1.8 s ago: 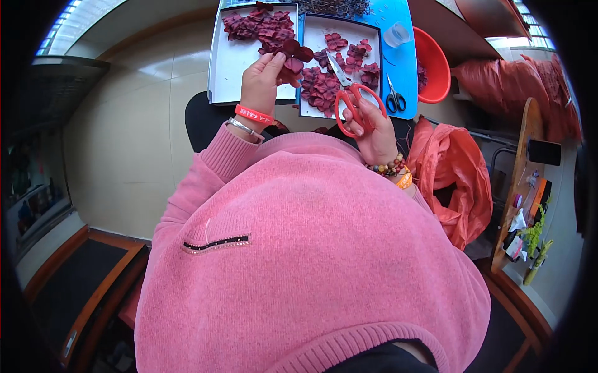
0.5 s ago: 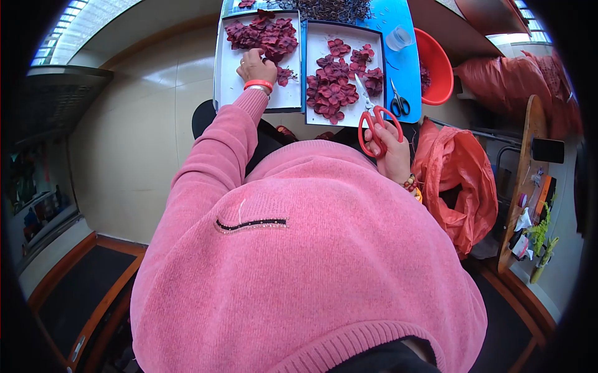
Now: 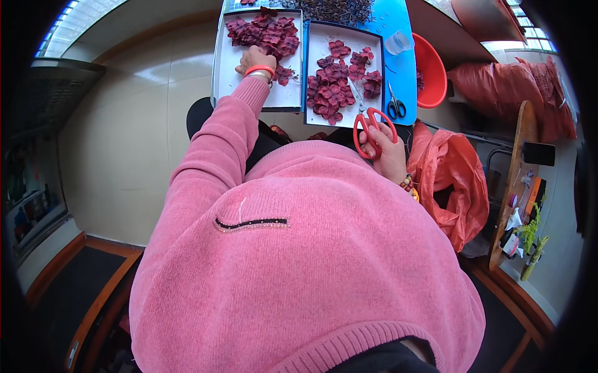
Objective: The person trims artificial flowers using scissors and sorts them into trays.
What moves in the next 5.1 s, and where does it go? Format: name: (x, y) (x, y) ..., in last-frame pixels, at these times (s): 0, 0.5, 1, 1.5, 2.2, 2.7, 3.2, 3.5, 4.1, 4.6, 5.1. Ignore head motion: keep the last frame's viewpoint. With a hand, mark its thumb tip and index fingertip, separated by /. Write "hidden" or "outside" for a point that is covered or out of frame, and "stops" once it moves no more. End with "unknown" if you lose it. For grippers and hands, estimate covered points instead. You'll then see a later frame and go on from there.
red-handled scissors: (370, 119) (325, 108) (320, 105) (321, 105) (322, 102) (338, 117) (336, 120) (324, 112) (321, 112) stops
burgundy artificial flower: hidden (269, 72) (280, 77) (281, 77) (284, 71) (283, 76) (275, 78) (267, 69) (271, 81) (275, 79) (276, 73)
left hand: (268, 58)/(262, 56) (260, 70)/(259, 68) (272, 72)/(273, 69) (273, 72)/(277, 68) (276, 70)/(278, 65) (274, 83)/(268, 77) (262, 87)/(258, 74) (261, 74)/(264, 62) (260, 81)/(272, 80) (268, 82)/(274, 76) (266, 80)/(267, 67)
right hand: (373, 128)/(365, 126) (336, 117)/(328, 108) (329, 114)/(321, 108) (327, 117)/(323, 110) (325, 119)/(325, 105) (339, 133)/(339, 109) (338, 136)/(338, 111) (330, 127)/(328, 109) (327, 124)/(324, 115) (326, 124)/(324, 113) (333, 135)/(327, 102)

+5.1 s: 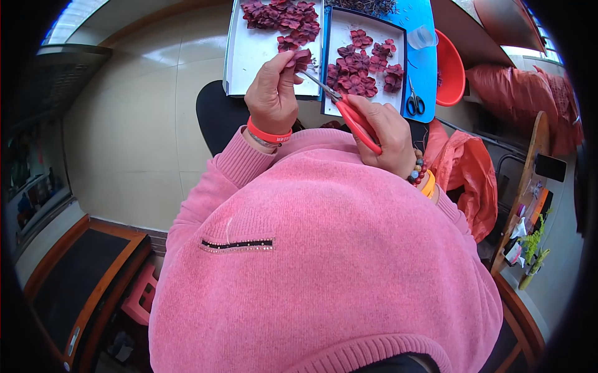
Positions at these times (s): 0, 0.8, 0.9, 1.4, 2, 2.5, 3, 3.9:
red-handled scissors: (346, 109) (350, 104) (353, 101) (357, 102) (365, 107) (368, 95) (372, 98) (379, 103)
burgundy artificial flower: (300, 60) (301, 53) (298, 50) (293, 35) (297, 26) (307, 29) (323, 27) (329, 35)
left hand: (289, 66)/(291, 52) (296, 65)/(299, 49) (293, 62)/(298, 46) (289, 55)/(293, 31) (290, 54)/(300, 30) (316, 42)/(305, 8) (319, 37)/(329, 15) (278, 0)/outside
right hand: (358, 131)/(355, 95) (352, 115)/(351, 92) (369, 99)/(353, 91) (371, 104)/(357, 91) (385, 99)/(358, 98) (373, 108)/(367, 87) (369, 115)/(373, 90) (376, 123)/(382, 95)

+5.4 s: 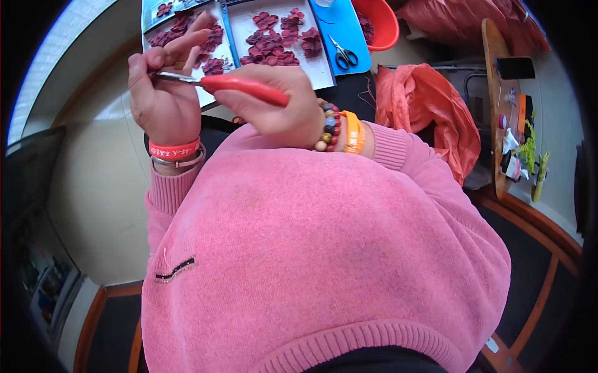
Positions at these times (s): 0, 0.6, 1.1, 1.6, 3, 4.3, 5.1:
red-handled scissors: (221, 85) (276, 82) (320, 83) (312, 86) (388, 157) (404, 158) (430, 168)
burgundy artificial flower: (154, 74) (205, 43) (247, 19) (257, 20) hidden (398, 115) (418, 111)
left hand: (131, 59)/(157, 62) (187, 13)/(222, 29) outside/(260, 20) outside/(269, 17) (378, 90)/(385, 69) (406, 90)/(406, 115) (437, 89)/(424, 108)
right hand: (224, 98)/(218, 89) (274, 99)/(274, 93) (334, 77)/(318, 76) (327, 77)/(312, 71) (404, 137)/(392, 132) (394, 168)/(413, 153) (433, 166)/(428, 167)

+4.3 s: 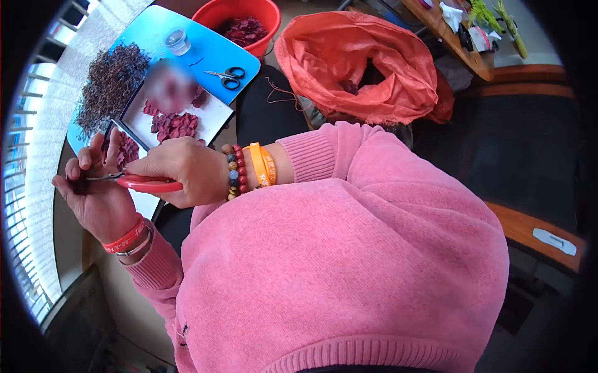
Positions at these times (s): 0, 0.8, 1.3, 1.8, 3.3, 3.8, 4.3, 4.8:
red-handled scissors: (136, 182) (127, 176) (134, 179) (145, 160) (131, 181) (130, 184) (144, 172) (136, 163)
burgundy artificial flower: (80, 184) (62, 183) (75, 175) (92, 156) (76, 189) (79, 185) (94, 169) (87, 166)
left hand: (58, 177)/(75, 182) (39, 173)/(58, 177) (56, 164)/(79, 164) (78, 150)/(98, 145) (66, 198)/(74, 176) (67, 193)/(69, 167) (83, 173)/(96, 157) (77, 169)/(92, 153)
right hand: (151, 194)/(129, 171) (130, 166)/(128, 176) (138, 160)/(123, 176) (141, 151)/(140, 165) (132, 176)/(128, 179) (136, 182)/(128, 178) (140, 170)/(143, 167) (140, 171)/(134, 161)

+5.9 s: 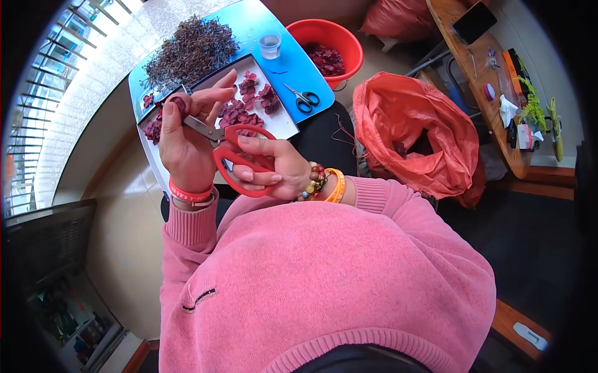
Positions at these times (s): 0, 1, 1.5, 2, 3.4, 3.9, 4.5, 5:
red-handled scissors: (234, 149) (210, 162) (201, 166) (216, 162) (246, 121) (214, 135) (216, 144) (242, 119)
burgundy artificial flower: (178, 106) (168, 121) (172, 127) (178, 130) (187, 137) (203, 143) (230, 159) (219, 156)
left hand: (164, 103)/(193, 105) (162, 117)/(188, 109) (165, 125)/(185, 111) (191, 132)/(177, 120) (181, 144)/(186, 137) (199, 150)/(205, 147) (223, 160)/(230, 157) (214, 158)/(219, 158)
right hand: (249, 137)/(229, 145) (241, 134)/(222, 147) (223, 163)/(223, 147) (244, 140)/(228, 149) (258, 115)/(255, 118) (225, 143)/(226, 121) (224, 151)/(223, 131) (248, 129)/(251, 112)

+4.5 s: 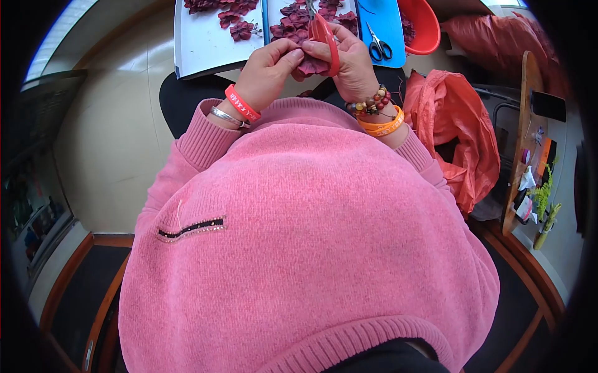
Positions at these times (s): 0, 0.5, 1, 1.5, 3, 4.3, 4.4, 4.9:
small black-handled scissors: (377, 45) (377, 45) (377, 42) (381, 49) (349, 29) (341, 33) stops
burgundy artificial flower: (308, 58) (285, 50) (279, 45) (284, 35) (296, 31) (316, 44) stops
left hand: (302, 54)/(308, 56) (279, 48)/(282, 51) (278, 37)/(282, 42) (283, 36)/(285, 41) (287, 34)/(292, 34) (287, 48)/(308, 35) (291, 48)/(309, 35) (297, 48)/(309, 30)
right hand: (312, 45)/(315, 25) (321, 41)/(333, 27) (380, 46)/(387, 43) (384, 58)/(394, 56) (336, 38)/(328, 31) (338, 38)/(323, 42) (339, 40)/(326, 43) (335, 44)/(327, 42)

